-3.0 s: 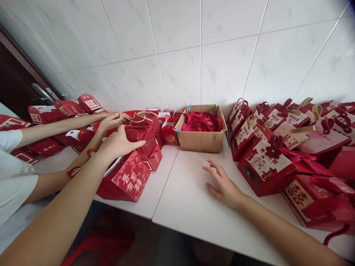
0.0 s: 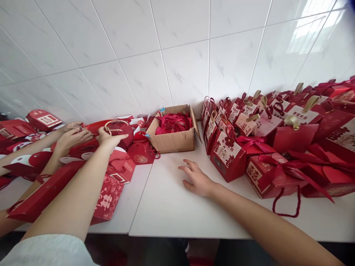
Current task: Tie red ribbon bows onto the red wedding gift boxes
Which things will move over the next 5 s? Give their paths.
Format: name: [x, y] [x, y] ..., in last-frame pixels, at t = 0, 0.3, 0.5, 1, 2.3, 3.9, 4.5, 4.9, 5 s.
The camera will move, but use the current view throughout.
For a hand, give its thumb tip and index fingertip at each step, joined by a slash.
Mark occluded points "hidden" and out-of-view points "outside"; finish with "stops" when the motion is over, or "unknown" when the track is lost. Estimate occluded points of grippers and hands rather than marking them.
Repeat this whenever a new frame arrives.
small red gift box with gold rope handles: [118, 134] [116, 117] [158, 135] [183, 162] stops
dark red strap handle with gold studs: hidden hidden hidden hidden [182, 115] [169, 115] [152, 111] [159, 112] [159, 108]
red satin ribbon: hidden hidden hidden hidden hidden [164, 122] [163, 125] [162, 137] [162, 137]
left hand: [132, 132]/[106, 123] [133, 122]/[94, 111] [162, 148]/[145, 121] [183, 176]/[170, 147] [184, 181]/[172, 148] [152, 127]/[149, 132] [154, 115]/[153, 119] [158, 118]/[157, 116] [158, 117]/[158, 116]
right hand: [186, 182]/[178, 169] [186, 182]/[179, 169] [189, 166]/[186, 159] [193, 157]/[190, 149] [186, 113]/[183, 109] [169, 123]/[171, 108] [172, 120]/[172, 110] [169, 121]/[163, 116] [167, 121]/[161, 114]

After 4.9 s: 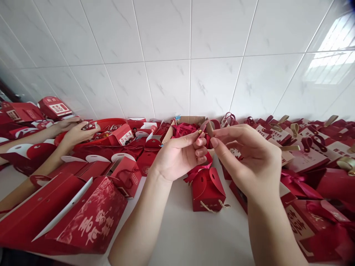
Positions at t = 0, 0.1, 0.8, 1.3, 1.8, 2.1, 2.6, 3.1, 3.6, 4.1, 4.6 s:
dark red strap handle with gold studs: [205, 129] [208, 126] [223, 129] [222, 123] [222, 125] [218, 129] [216, 132] [226, 149] [221, 149] [224, 148] [212, 159]
left hand: [201, 137]/[200, 134] [203, 136]/[202, 134] [210, 134]/[206, 137] [211, 137]/[214, 134] [208, 139]/[211, 138] [202, 138]/[208, 138] [202, 135]/[203, 136] [206, 138]/[210, 139] [210, 138]/[210, 135] [212, 142]/[215, 142] [206, 148]/[214, 155]
right hand: [217, 144]/[214, 137] [216, 144]/[213, 135] [219, 139]/[217, 139] [215, 141]/[216, 138] [215, 142]/[214, 143] [211, 141]/[209, 143] [215, 138]/[214, 138] [216, 144]/[210, 141] [217, 145]/[213, 133] [215, 144]/[214, 135] [222, 150]/[216, 139]

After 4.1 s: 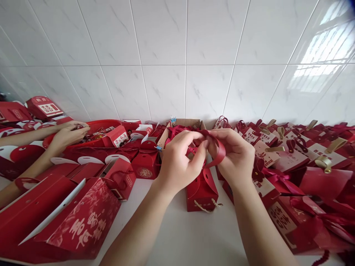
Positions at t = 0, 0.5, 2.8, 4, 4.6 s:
red floral gift box with gold characters: [83, 219] [83, 219] [106, 251] [201, 159] [197, 163]
dark red strap handle with gold studs: [215, 148] [204, 158] [224, 213] [204, 153] [197, 147]
left hand: [204, 142]/[207, 143] [198, 148]/[206, 154] [102, 234]/[85, 230] [202, 146]/[200, 144] [197, 147]/[197, 154]
right hand: [207, 144]/[206, 136] [213, 149]/[207, 139] [236, 199]/[246, 203] [217, 150]/[214, 147] [208, 147]/[205, 146]

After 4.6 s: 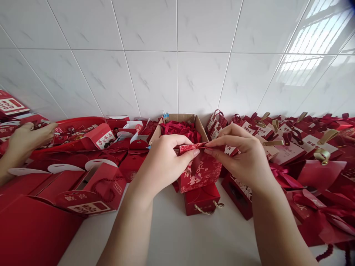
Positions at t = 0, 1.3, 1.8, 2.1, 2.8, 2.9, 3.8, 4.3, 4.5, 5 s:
red floral gift box with gold characters: [200, 168] [195, 174] [207, 171] [213, 177] [207, 180] [208, 180] [223, 168] [226, 168] [220, 173] [208, 185]
dark red strap handle with gold studs: [197, 147] [181, 145] [198, 173] [196, 182] [199, 167] [200, 169] [206, 174] [208, 173] [206, 170] [196, 152]
left hand: [197, 148]/[197, 156] [163, 129]/[164, 131] [194, 158]/[206, 149] [198, 182]/[218, 156] [202, 156]/[221, 146] [201, 157]/[223, 150] [194, 163]/[220, 168] [195, 163]/[222, 166] [195, 161]/[219, 161] [194, 158]/[203, 143]
right hand: [210, 148]/[207, 146] [203, 158]/[210, 155] [213, 177]/[217, 175] [211, 179]/[214, 179] [214, 174]/[221, 173] [216, 174]/[223, 172] [221, 168]/[226, 141] [220, 167]/[220, 160] [219, 164]/[220, 164] [210, 162]/[215, 167]

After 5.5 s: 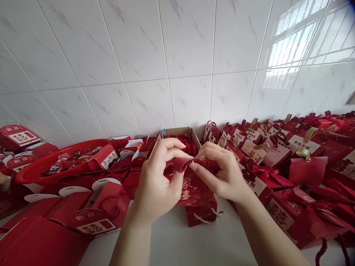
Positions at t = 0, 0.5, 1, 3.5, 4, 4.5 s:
red floral gift box with gold characters: [194, 185] [182, 176] [142, 146] [224, 128] stops
dark red strap handle with gold studs: [182, 163] [169, 158] [82, 142] hidden hidden hidden
left hand: [183, 164]/[191, 158] [174, 158]/[172, 145] [116, 146]/[74, 144] unknown
right hand: [193, 165]/[198, 170] [186, 167]/[190, 149] [178, 181]/[176, 148] [213, 117]/[214, 116] [185, 158]/[184, 158] [197, 160]/[193, 159]

